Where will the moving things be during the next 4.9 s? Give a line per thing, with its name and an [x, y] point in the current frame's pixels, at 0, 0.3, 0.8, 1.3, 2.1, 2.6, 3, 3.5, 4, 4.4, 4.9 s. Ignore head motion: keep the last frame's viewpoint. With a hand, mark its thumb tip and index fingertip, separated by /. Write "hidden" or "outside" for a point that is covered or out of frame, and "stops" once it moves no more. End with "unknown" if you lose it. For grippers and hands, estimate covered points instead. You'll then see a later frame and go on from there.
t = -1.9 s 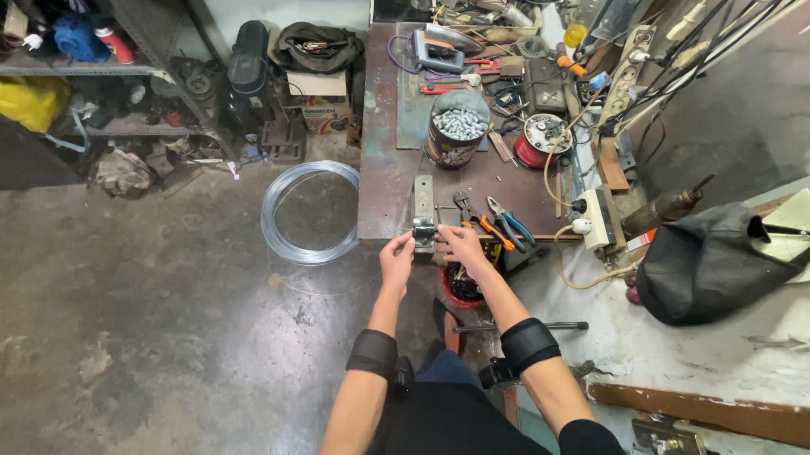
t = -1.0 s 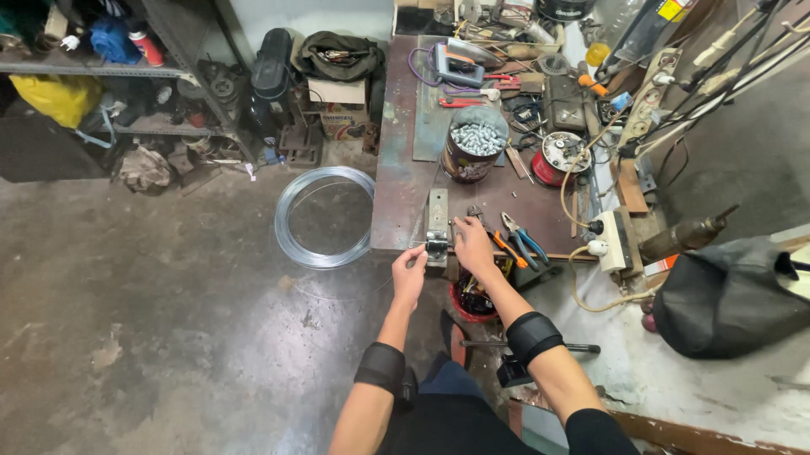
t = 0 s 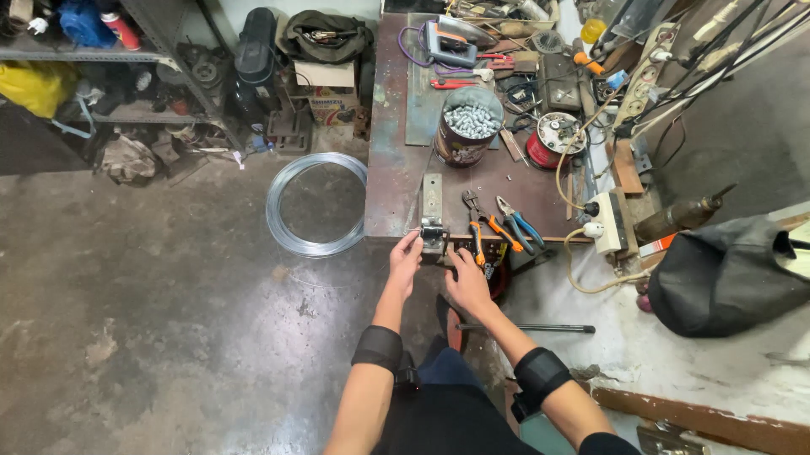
metal crank handle of wire-bending jig: [448, 253] [448, 261] [453, 250] [457, 225] [450, 256] [440, 237] stops
thin steel wire strand: [416, 235] [418, 235] [419, 235] [419, 235] [401, 232] [385, 226] [392, 209] stops
left hand: [422, 240]/[421, 230] [421, 239]/[421, 232] [422, 238]/[423, 235] [422, 237]/[423, 235] [398, 231]/[397, 227] [435, 206]/[437, 203] [438, 199]/[443, 196] [436, 195]/[439, 192] stops
right hand: [447, 272]/[450, 248] [451, 278]/[452, 263] [463, 256]/[457, 250] [467, 226]/[461, 222] [457, 268]/[454, 265] [466, 249]/[485, 225] [472, 243]/[483, 228] [498, 238]/[498, 232] [492, 244]/[490, 236] [486, 239]/[481, 234] [462, 244]/[467, 239]

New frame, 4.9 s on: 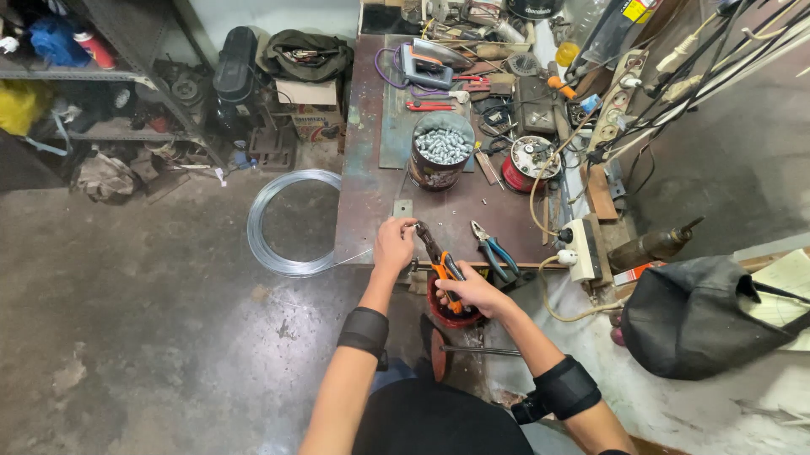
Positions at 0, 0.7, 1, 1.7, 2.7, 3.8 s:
orange-handled cutting pliers: [442, 260] [444, 259] [445, 255] [452, 250] [457, 246] [461, 258]
left hand: [412, 228]/[414, 223] [411, 229]/[412, 223] [411, 230]/[411, 215] [407, 227]/[408, 214] [406, 225]/[408, 219] [370, 220]/[368, 209]
right hand: [439, 282]/[445, 276] [446, 277]/[450, 270] [458, 280]/[460, 262] [448, 262]/[448, 261] [458, 256]/[453, 257] [467, 278]/[490, 271]

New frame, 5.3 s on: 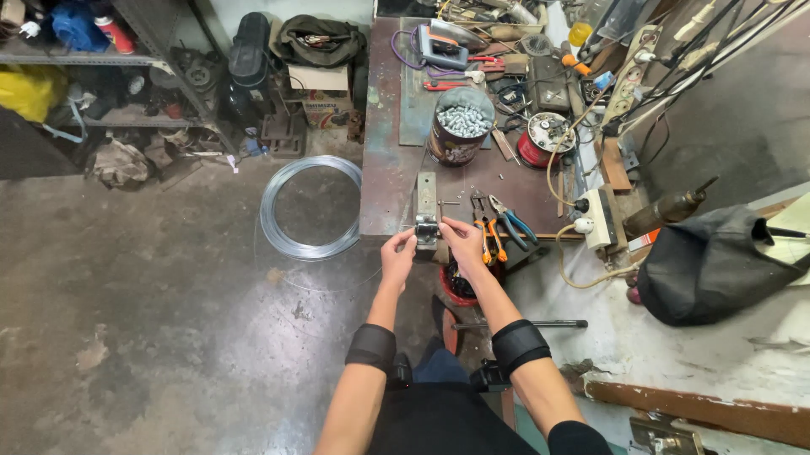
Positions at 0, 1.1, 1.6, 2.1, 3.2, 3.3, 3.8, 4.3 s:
metal crank handle of wire-bending jig: [442, 207] [442, 207] [442, 207] [444, 219] [446, 252] [448, 247] [449, 231] [450, 217]
right hand: [441, 225]/[441, 218] [441, 226]/[440, 219] [450, 213]/[452, 204] [446, 231]/[447, 212] [456, 263]/[455, 255] [457, 258]/[453, 251] [460, 234]/[455, 230] [463, 219]/[458, 215]

